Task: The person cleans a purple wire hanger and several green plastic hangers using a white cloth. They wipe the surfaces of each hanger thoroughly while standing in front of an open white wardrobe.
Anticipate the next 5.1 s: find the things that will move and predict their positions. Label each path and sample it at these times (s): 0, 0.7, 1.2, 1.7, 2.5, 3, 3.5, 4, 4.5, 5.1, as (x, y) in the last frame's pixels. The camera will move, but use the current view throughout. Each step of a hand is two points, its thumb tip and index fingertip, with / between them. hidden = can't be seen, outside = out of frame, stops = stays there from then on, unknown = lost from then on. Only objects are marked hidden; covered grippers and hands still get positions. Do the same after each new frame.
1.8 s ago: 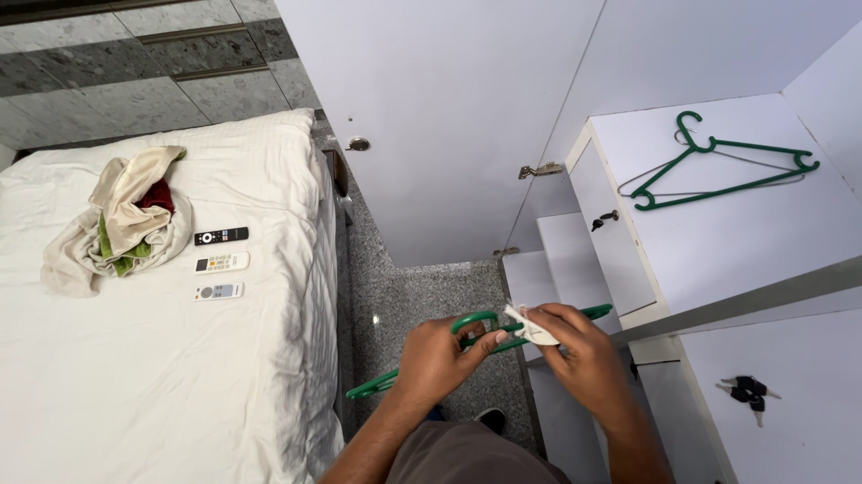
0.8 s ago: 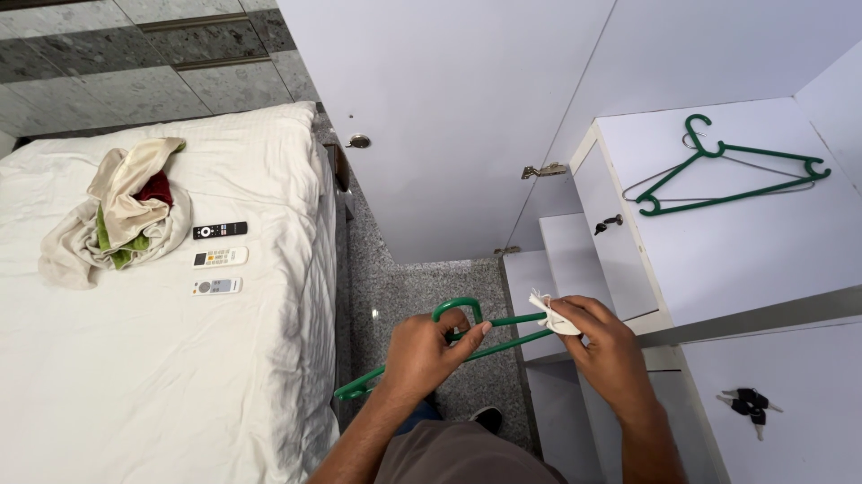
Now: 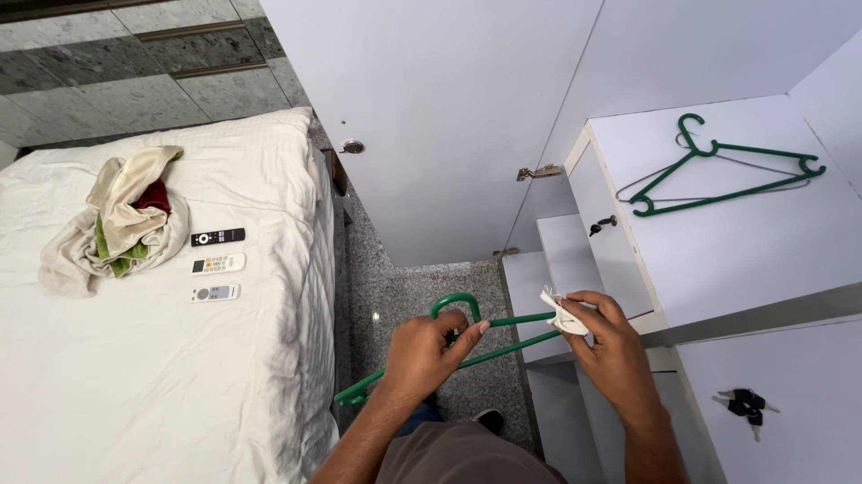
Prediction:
green plastic hanger: (467, 336) (473, 339) (472, 347) (474, 349) (455, 350) (449, 349) (452, 341) (460, 343) (465, 346) (469, 346)
white cleaning cloth: (564, 315) (524, 319) (521, 343) (522, 370) (544, 379) (575, 378) (571, 330) (558, 326) (520, 332) (502, 338)
left hand: (484, 330)/(464, 341) (495, 332)/(474, 339) (501, 356)/(480, 347) (503, 364)/(484, 350) (479, 344)/(450, 344) (466, 339)/(436, 342) (471, 338)/(444, 344) (478, 337)/(452, 344) (485, 335)/(458, 340) (479, 327)/(455, 338)
right hand: (560, 331)/(556, 299) (523, 335)/(521, 305) (516, 336)/(517, 312) (512, 350)/(503, 342) (532, 355)/(524, 357) (573, 348)/(549, 350) (586, 316)/(575, 299) (552, 318)/(557, 299) (506, 343)/(513, 309) (503, 349)/(491, 323)

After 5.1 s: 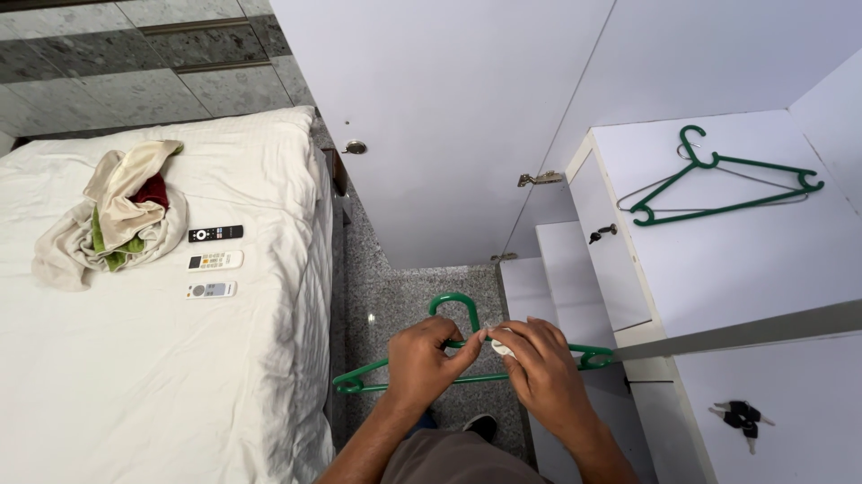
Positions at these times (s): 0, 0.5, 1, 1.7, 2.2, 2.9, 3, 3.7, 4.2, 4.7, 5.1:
green plastic hanger: (469, 354) (468, 349) (457, 341) (449, 347) (447, 341) (432, 337) (429, 343) (442, 344) (446, 351) (437, 359) (431, 365)
white cleaning cloth: (502, 347) (531, 346) (594, 330) (599, 337) (599, 337) (583, 339) (577, 332) (586, 344) (578, 349) (573, 348) (557, 363)
left hand: (480, 335)/(455, 345) (484, 335)/(459, 344) (469, 329)/(449, 343) (452, 324)/(437, 344) (446, 316)/(431, 337) (440, 309)/(412, 330) (441, 316)/(413, 335) (449, 317)/(429, 337) (443, 316)/(425, 341) (435, 321)/(410, 349) (437, 330)/(402, 357)
right hand: (503, 357)/(491, 331) (527, 354)/(517, 329) (585, 335)/(582, 312) (597, 327)/(591, 305) (593, 326)/(591, 304) (572, 331)/(568, 310) (571, 329)/(566, 308) (580, 327)/(570, 315) (586, 327)/(573, 316) (569, 335)/(559, 319) (550, 351)/(533, 346)

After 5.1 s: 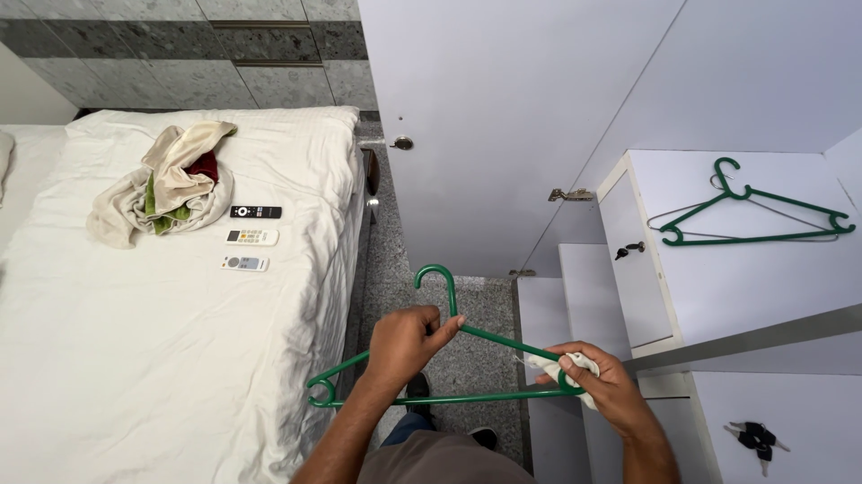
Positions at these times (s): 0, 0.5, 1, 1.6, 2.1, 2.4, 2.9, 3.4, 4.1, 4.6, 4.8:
green plastic hanger: (451, 355) (467, 380) (483, 349) (467, 336) (448, 336) (456, 344) (455, 342) (458, 346) (460, 343) stops
white cleaning cloth: (571, 372) (515, 385) (530, 366) (508, 366) (542, 348) (549, 354) (537, 356) (546, 355) (533, 347) (526, 357) (528, 357)
left hand: (461, 322)/(425, 344) (508, 374)/(472, 371) (520, 367)/(516, 352) (494, 344)/(484, 340) (488, 336)/(477, 329) (494, 341)/(482, 344) (496, 346)/(488, 337) (499, 351)/(491, 343) (499, 341)/(489, 339) stops
right hand: (566, 359)/(549, 354) (500, 388)/(493, 375) (517, 366)/(507, 350) (497, 367)/(490, 343) (581, 334)/(548, 304) (561, 338)/(564, 300) (532, 348)/(524, 332) (550, 342)/(551, 316) (535, 345)/(541, 314) (532, 357)/(530, 337) (532, 356)/(528, 338)

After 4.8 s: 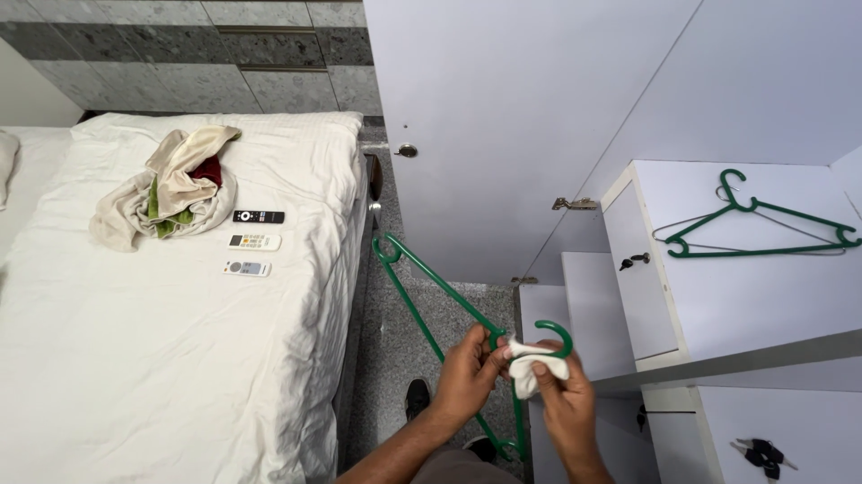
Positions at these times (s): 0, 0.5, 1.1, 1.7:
green plastic hanger: (471, 352) (484, 347) (524, 313) (638, 398)
white cleaning cloth: (533, 366) (539, 373) (593, 429) outside
left hand: (507, 350)/(498, 349) (525, 345)/(518, 340) (545, 286)/(543, 289) (604, 341)/(604, 353)
right hand: (538, 365)/(533, 346) (536, 367)/(531, 350) (583, 420)/(581, 408) outside

